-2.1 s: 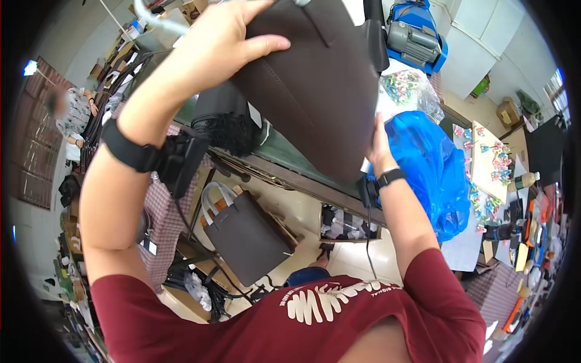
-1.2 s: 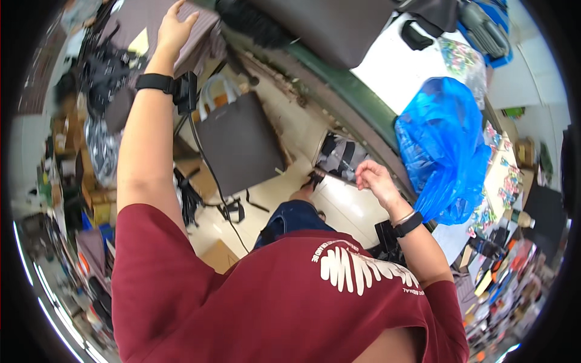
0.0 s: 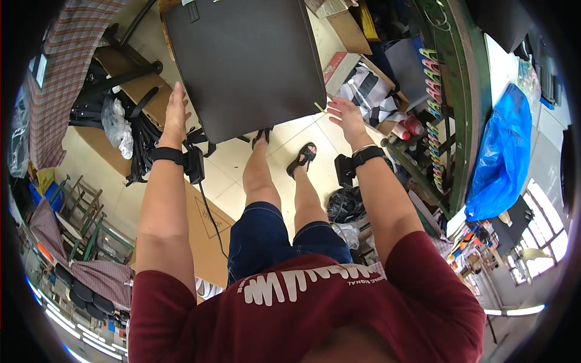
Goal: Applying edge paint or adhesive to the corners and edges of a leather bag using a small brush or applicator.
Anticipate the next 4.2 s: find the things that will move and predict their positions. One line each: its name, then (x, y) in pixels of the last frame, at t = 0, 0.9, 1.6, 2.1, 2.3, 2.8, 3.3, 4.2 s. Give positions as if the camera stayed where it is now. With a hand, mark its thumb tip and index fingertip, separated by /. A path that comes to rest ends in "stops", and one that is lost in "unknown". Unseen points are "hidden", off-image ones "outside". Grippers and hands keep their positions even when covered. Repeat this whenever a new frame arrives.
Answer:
brown leather tote bag with taped corner: (245, 62) (291, 169) (410, 335) (476, 289) (494, 259) (495, 182) (496, 181) (494, 177)
left hand: (177, 83)/(178, 90) (157, 221)/(145, 176) outside (466, 332)/(498, 288) (506, 281)/(524, 235) (504, 156)/(499, 130) (498, 155)/(493, 126) (495, 156)/(493, 124)
right hand: (338, 103)/(332, 99) (406, 176)/(379, 160) (427, 289)/(432, 276) (448, 283)/(455, 269) (463, 267)/(468, 253) (482, 214)/(483, 203) (465, 234)/(465, 229) (462, 230)/(460, 228)

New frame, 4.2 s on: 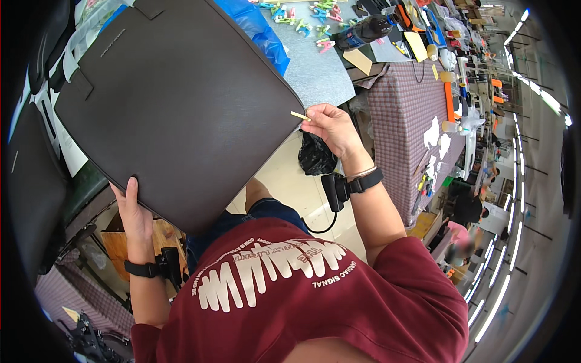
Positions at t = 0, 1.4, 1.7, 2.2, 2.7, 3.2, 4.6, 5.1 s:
brown leather tote bag with taped corner: (180, 109) (182, 98) (187, 77) (189, 70) (193, 70) (188, 70) (174, 73) (173, 74)
left hand: (131, 177)/(116, 161) (125, 170)/(118, 153) (114, 131)/(92, 115) (265, 69)/(293, 68) (264, 64)/(296, 71) (267, 67)/(296, 71) (267, 75)/(291, 73) (268, 78)/(291, 79)
right hand: (311, 111)/(309, 111) (297, 117)/(297, 106) (269, 105)/(292, 85) (266, 109)/(289, 80) (259, 111)/(286, 80) (261, 111)/(286, 82) (261, 113)/(288, 89) (260, 115)/(285, 88)

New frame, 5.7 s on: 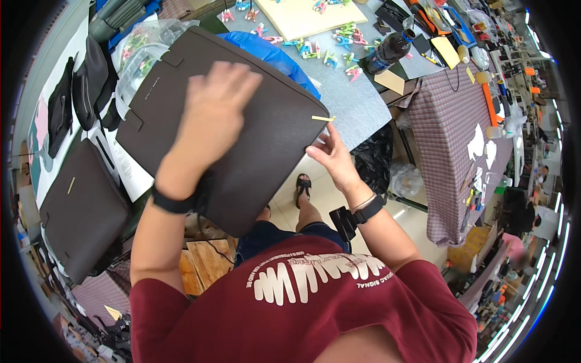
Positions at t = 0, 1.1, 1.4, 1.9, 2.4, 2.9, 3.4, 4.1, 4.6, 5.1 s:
brown leather tote bag with taped corner: (222, 127) (213, 136) (205, 139) (231, 125) (479, 139) (477, 139) (467, 138) (460, 134) stops
thin brown-handled applicator: hidden hidden hidden hidden hidden hidden (476, 180) (472, 234) (474, 223) (474, 223)
left hand: (227, 106)/(245, 76) (155, 161)/(149, 152) (135, 161)/(138, 149) (120, 194)/(143, 160) (495, 157)/(487, 133) (513, 117)/(503, 108) (507, 112)/(494, 102) (506, 111)/(490, 102) stops
right hand: (308, 149)/(328, 120) (338, 123)/(346, 111) (329, 128)/(335, 111) (347, 159)/(352, 134) (457, 175)/(457, 160) (467, 177)/(465, 174) (476, 182)/(479, 182) (476, 224)/(475, 222) (477, 214)/(475, 213) (476, 213)/(475, 213)

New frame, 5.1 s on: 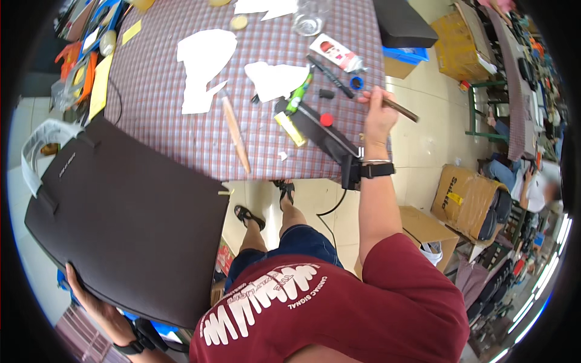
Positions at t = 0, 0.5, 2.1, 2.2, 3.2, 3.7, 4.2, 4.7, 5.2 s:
thin brown-handled applicator: (392, 105) (283, 141) (259, 150) (259, 150) (259, 151) (263, 153) (261, 210) (258, 209) (412, 130)
right hand: (376, 89)/(374, 90) (259, 150)/(258, 154) (239, 167)/(242, 168) (239, 167)/(242, 168) (238, 167)/(242, 168) (240, 166)/(239, 164) (247, 197)/(250, 194) (247, 194)/(248, 193) (391, 105)/(382, 102)

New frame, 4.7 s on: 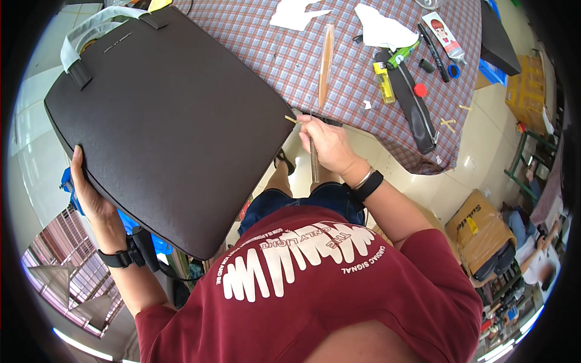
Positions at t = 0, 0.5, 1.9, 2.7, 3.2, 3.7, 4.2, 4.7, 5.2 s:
brown leather tote bag with taped corner: (171, 127) (168, 123) (149, 185) (135, 251) (144, 235) (144, 235) (144, 235) (144, 231) (159, 283)
thin brown-handled applicator: (313, 152) (481, 135) hidden hidden hidden hidden hidden hidden hidden
left hand: (77, 149)/(88, 138) (77, 153)/(90, 140) (110, 184)/(98, 158) (129, 276)/(126, 266) (140, 255)/(142, 247) (159, 276)/(165, 277) (154, 266)/(157, 262) (147, 249)/(150, 238) (181, 297)/(179, 297)
right hand: (306, 134)/(309, 132) (472, 104)/(464, 98) (235, 64)/(241, 72) (118, 219)/(122, 208) (121, 218)/(127, 203) (152, 225)/(152, 222) (147, 337)/(140, 332) (130, 212)/(134, 196) (141, 254)/(133, 244)

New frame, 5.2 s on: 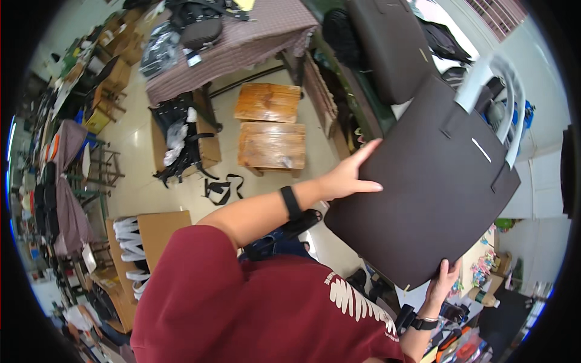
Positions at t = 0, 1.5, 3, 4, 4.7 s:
brown leather tote bag with taped corner: (425, 186) (282, 105) hidden hidden hidden
left hand: (379, 187)/(378, 142) (336, 30)/(338, 26) outside outside outside
right hand: (444, 259)/(456, 245) (337, 119)/(342, 123) outside outside outside

